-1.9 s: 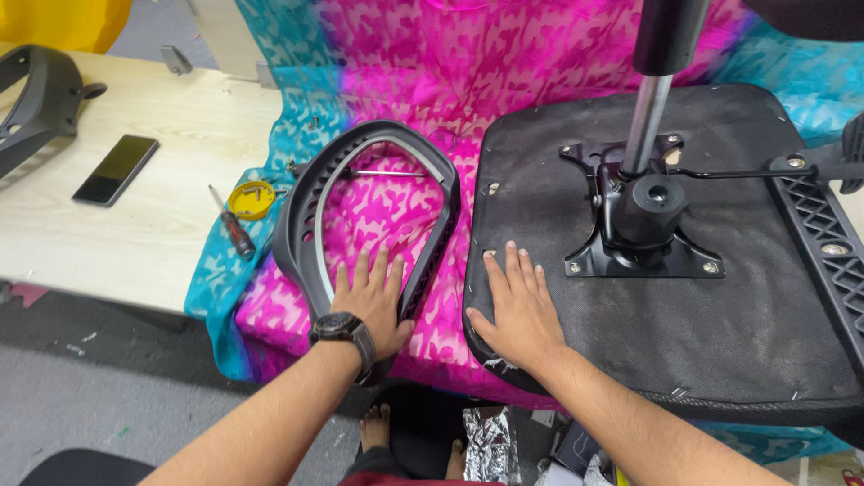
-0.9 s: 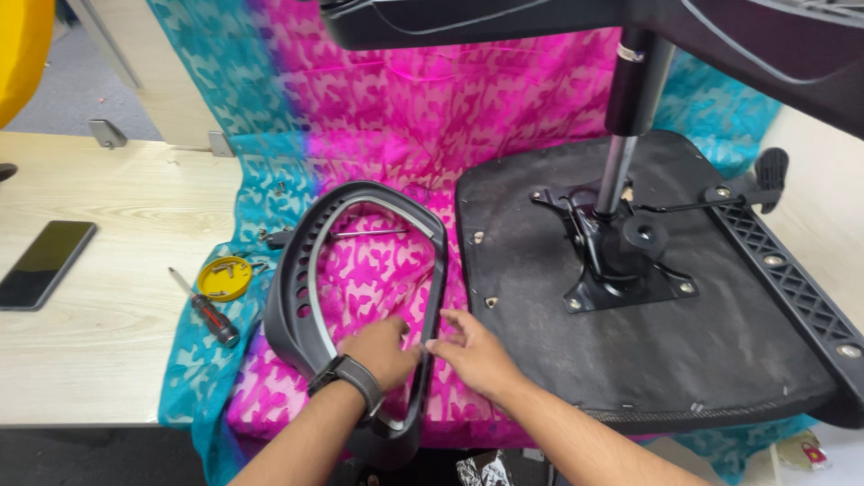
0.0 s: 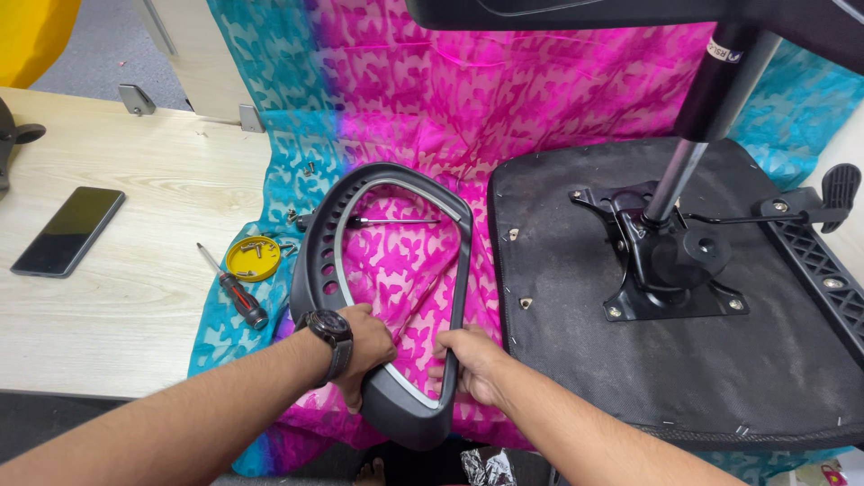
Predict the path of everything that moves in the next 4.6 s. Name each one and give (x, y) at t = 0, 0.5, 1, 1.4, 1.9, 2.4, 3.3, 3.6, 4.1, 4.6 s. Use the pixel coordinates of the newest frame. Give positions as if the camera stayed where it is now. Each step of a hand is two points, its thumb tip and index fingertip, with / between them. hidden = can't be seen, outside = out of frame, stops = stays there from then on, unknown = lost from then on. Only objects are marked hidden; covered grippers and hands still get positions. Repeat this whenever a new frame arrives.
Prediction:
black loop armrest with holes and gray trim: (324, 286) (327, 230) (334, 243) (346, 238) (346, 249) (339, 254) (360, 264) (336, 244) (310, 293) (333, 283)
left hand: (347, 413)/(370, 365) (348, 240)/(286, 178) (340, 264)/(337, 260) (357, 263)/(353, 258) (362, 266)/(357, 263) (352, 274)/(342, 273) (392, 294)/(381, 283) (302, 170)/(315, 216) (235, 174)/(254, 130) (269, 190)/(266, 139)
right hand: (437, 345)/(443, 335) (469, 322)/(464, 313) (424, 250)/(431, 227) (378, 265)/(379, 273) (392, 269)/(388, 250) (398, 230)/(400, 235) (369, 252)/(351, 225) (364, 267)/(339, 230) (319, 258)/(302, 229) (300, 224)/(306, 200)

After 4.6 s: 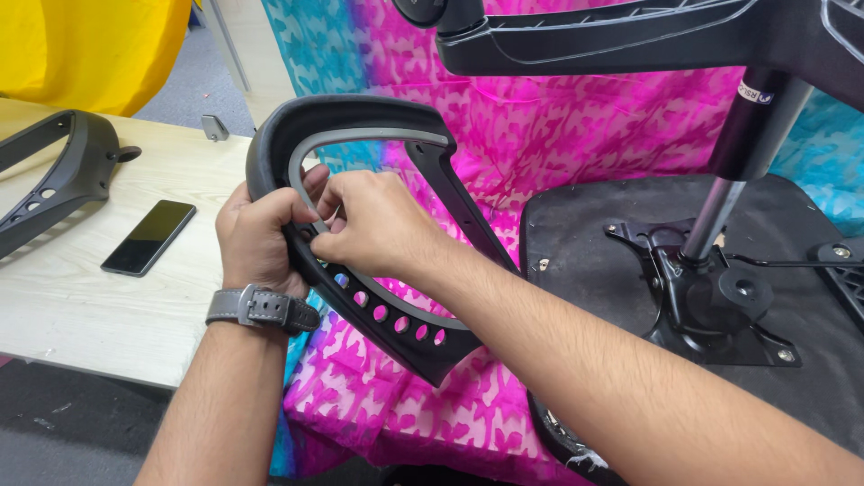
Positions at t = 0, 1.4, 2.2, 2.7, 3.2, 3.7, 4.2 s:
black loop armrest with holes and gray trim: (351, 297) (451, 283) (519, 336) (545, 340) (532, 347) (526, 279) (511, 248)
left hand: (300, 209)/(304, 166) (525, 40)/(497, 49) (508, 190)/(506, 215) (446, 199)/(403, 168) (354, 308)/(354, 336) (361, 287)/(373, 305) (392, 350)/(414, 362)
right hand: (324, 241)/(332, 220) (405, 228)/(422, 148) (523, 298)/(485, 245) (564, 291)/(551, 259) (554, 301)/(537, 275) (511, 296)/(511, 284) (536, 261)/(526, 235)

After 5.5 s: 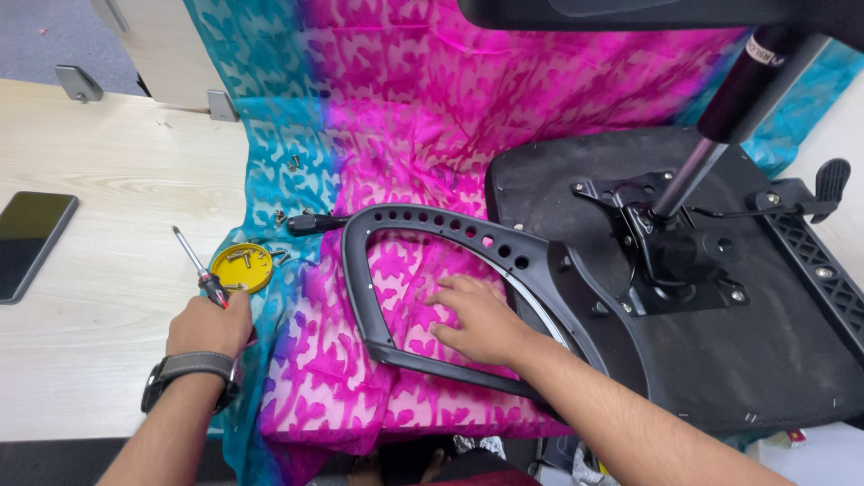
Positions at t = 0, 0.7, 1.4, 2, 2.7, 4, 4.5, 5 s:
black loop armrest with holes and gray trim: (493, 246) (449, 218) (445, 233) (379, 237) (374, 235) (396, 235) (394, 215) (372, 214)
red and black screwdriver: (209, 282) (556, 243) (535, 197) (382, 182) (340, 166) (365, 164) (359, 150) (326, 151)
left hand: (245, 295)/(224, 319) (378, 262)/(349, 251) (355, 257)/(330, 259) (339, 251)/(344, 273) (341, 258)/(330, 275) (346, 270)/(334, 274) (319, 259)/(311, 254) (322, 254)/(313, 259)
right hand: (435, 334)/(427, 298) (478, 246)/(477, 233) (474, 239)/(479, 225) (380, 224)/(388, 217) (366, 221)/(375, 214) (413, 203)/(416, 198) (412, 190)/(415, 185) (362, 202)/(366, 189)

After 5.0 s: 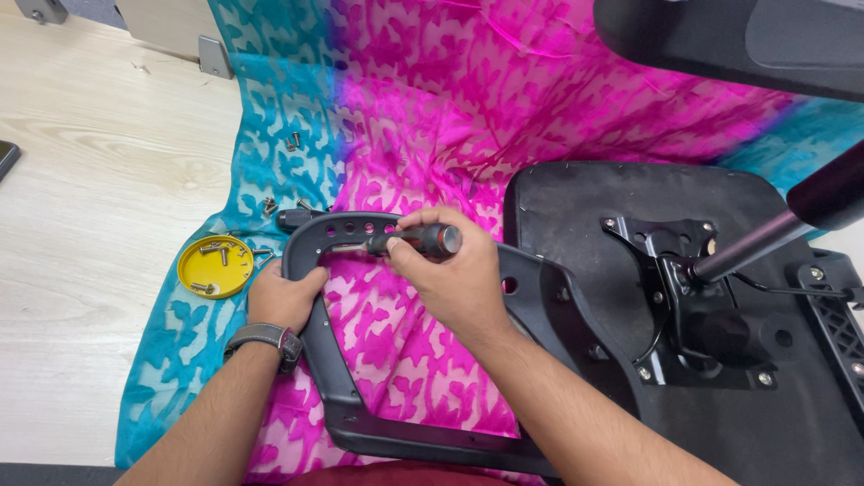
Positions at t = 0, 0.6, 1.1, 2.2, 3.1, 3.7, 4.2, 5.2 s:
black loop armrest with holes and gray trim: (385, 227) (371, 228) (360, 228) (320, 243) (336, 234) (337, 231) (329, 233) (366, 226)
red and black screwdriver: (398, 243) (385, 245) (373, 241) (358, 244) (360, 241) (359, 238) (343, 242) (379, 240)
right hand: (393, 243)/(400, 226) (381, 248)/(388, 232) (360, 244)/(382, 219) (380, 246)/(360, 234) (360, 249)/(359, 197) (356, 229)/(393, 229) (346, 240)/(383, 226) (389, 231)/(408, 239)

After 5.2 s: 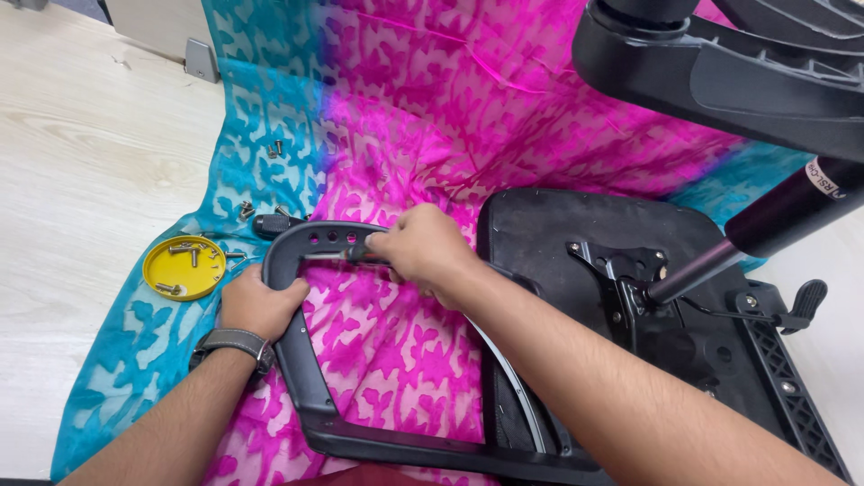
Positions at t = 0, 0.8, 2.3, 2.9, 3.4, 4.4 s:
black loop armrest with holes and gray trim: (346, 238) (377, 243) (400, 234) (435, 235) (372, 199) (318, 172)
red and black screwdriver: (360, 251) (394, 211) (557, 303) (506, 319) (527, 248) (403, 218)
left hand: (303, 282)/(279, 278) (304, 280)/(281, 283) (205, 277)/(238, 297) (245, 284)/(255, 284) (170, 242)/(180, 209) (176, 243)/(189, 196)
right hand: (371, 242)/(388, 251) (431, 217)/(422, 212) (585, 294)/(574, 295) (500, 314)/(508, 301) (540, 239)/(544, 236) (378, 202)/(374, 185)

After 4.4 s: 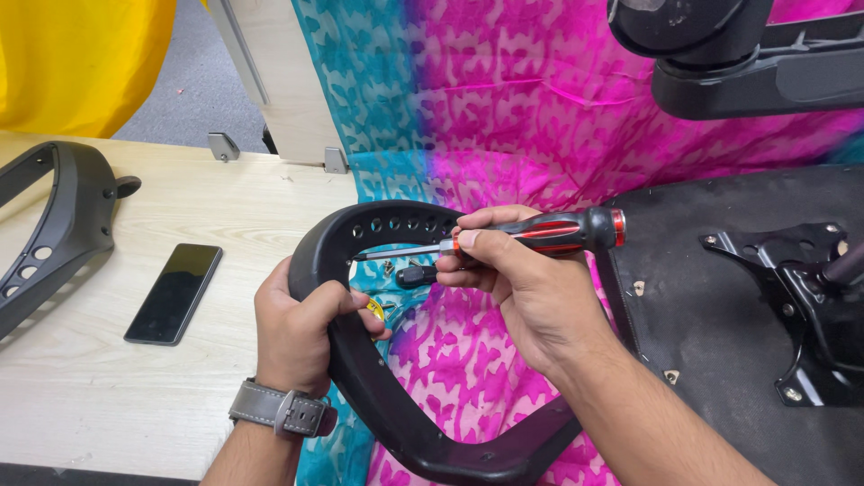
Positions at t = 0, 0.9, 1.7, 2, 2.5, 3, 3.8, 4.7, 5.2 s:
black loop armrest with holes and gray trim: (425, 221) (432, 219) (437, 216) (439, 214) (453, 208) (467, 212) (470, 222) (481, 216) (481, 210)
red and black screwdriver: (493, 240) (494, 240) (493, 231) (490, 218) (494, 213) (494, 245) (504, 212) (510, 245) (502, 247)
left hand: (348, 290)/(348, 258) (353, 279)/(358, 256) (352, 276)/(357, 253) (350, 277)/(355, 250) (355, 260)/(362, 238) (363, 254)/(366, 235) (364, 250)/(365, 229) (390, 233)/(378, 223) (357, 202)/(375, 219)
right hand: (471, 233)/(466, 221) (474, 240)/(472, 216) (518, 194)/(511, 204) (533, 205)/(548, 186) (543, 199)/(536, 176) (524, 239)/(541, 260) (529, 240)/(531, 236) (530, 264)/(530, 261) (519, 268)/(521, 263)

